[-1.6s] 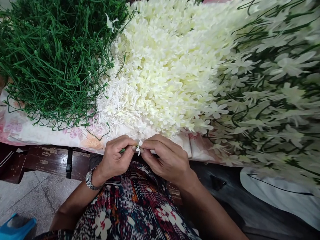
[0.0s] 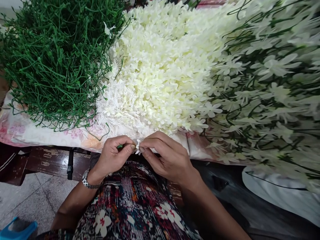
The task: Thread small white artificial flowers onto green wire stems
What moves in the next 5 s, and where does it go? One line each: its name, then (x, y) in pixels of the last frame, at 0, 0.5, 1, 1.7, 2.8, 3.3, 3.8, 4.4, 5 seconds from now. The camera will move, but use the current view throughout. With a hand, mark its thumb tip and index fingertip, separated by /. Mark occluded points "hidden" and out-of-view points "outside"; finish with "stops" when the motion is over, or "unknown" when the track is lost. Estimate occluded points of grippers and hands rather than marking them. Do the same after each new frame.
green wire stem: (122, 146) (126, 146) (124, 146) (118, 149) (122, 140) (117, 143) (118, 142) (122, 142) (128, 142)
small white artificial flower: (138, 147) (138, 146) (137, 145) (135, 145) (141, 145) (133, 157) (134, 155) (128, 153) (120, 149)
small white artificial flower: hidden hidden hidden hidden hidden hidden hidden (146, 124) (138, 140)
thin white plastic stamen: hidden hidden hidden hidden hidden hidden hidden (172, 126) (160, 141)
left hand: (134, 145)/(136, 152) (133, 145)/(135, 152) (133, 144)/(134, 150) (129, 145)/(134, 146) (127, 140)/(133, 134) (124, 138)/(128, 135) (125, 137)/(130, 137) (140, 130)/(145, 130) (134, 135)/(134, 135)
right hand: (144, 150)/(141, 148) (144, 147)/(140, 147) (140, 146)/(138, 145) (144, 149)/(142, 145) (144, 149)/(139, 145) (141, 130)/(139, 132) (143, 129)/(141, 132) (174, 129)/(171, 126) (155, 144)/(159, 141)

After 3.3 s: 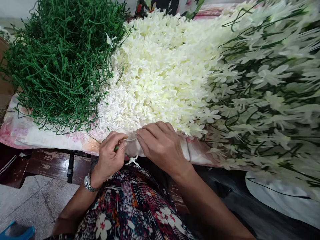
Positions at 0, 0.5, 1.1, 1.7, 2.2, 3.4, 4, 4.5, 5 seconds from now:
green wire stem: (118, 147) (118, 146) (123, 146) (129, 146) (130, 150) (121, 145) (134, 149) (143, 149) (143, 150)
small white artificial flower: (133, 161) (134, 159) (128, 156) (120, 153) (122, 157) (130, 165) (151, 170) (154, 164) (135, 192)
small white artificial flower: hidden hidden (147, 128) (138, 144) (140, 146) (137, 148) (157, 150) (149, 150) (154, 151)
thin white plastic stamen: hidden hidden (172, 131) (159, 145) (153, 150) (146, 148) hidden hidden (166, 152)
left hand: (125, 142)/(129, 139) (126, 141)/(131, 141) (140, 135)/(145, 134) (135, 139)/(134, 140) (137, 143)/(135, 142) (138, 145)/(137, 144) (145, 150)/(141, 125) (143, 152)/(157, 140) (142, 150)/(147, 152)
right hand: (141, 134)/(139, 136) (143, 133)/(141, 136) (173, 134)/(170, 131) (155, 149)/(158, 145) (144, 150)/(146, 147) (141, 151)/(144, 142) (159, 150)/(159, 151) (153, 151)/(154, 151) (157, 154)/(158, 154)

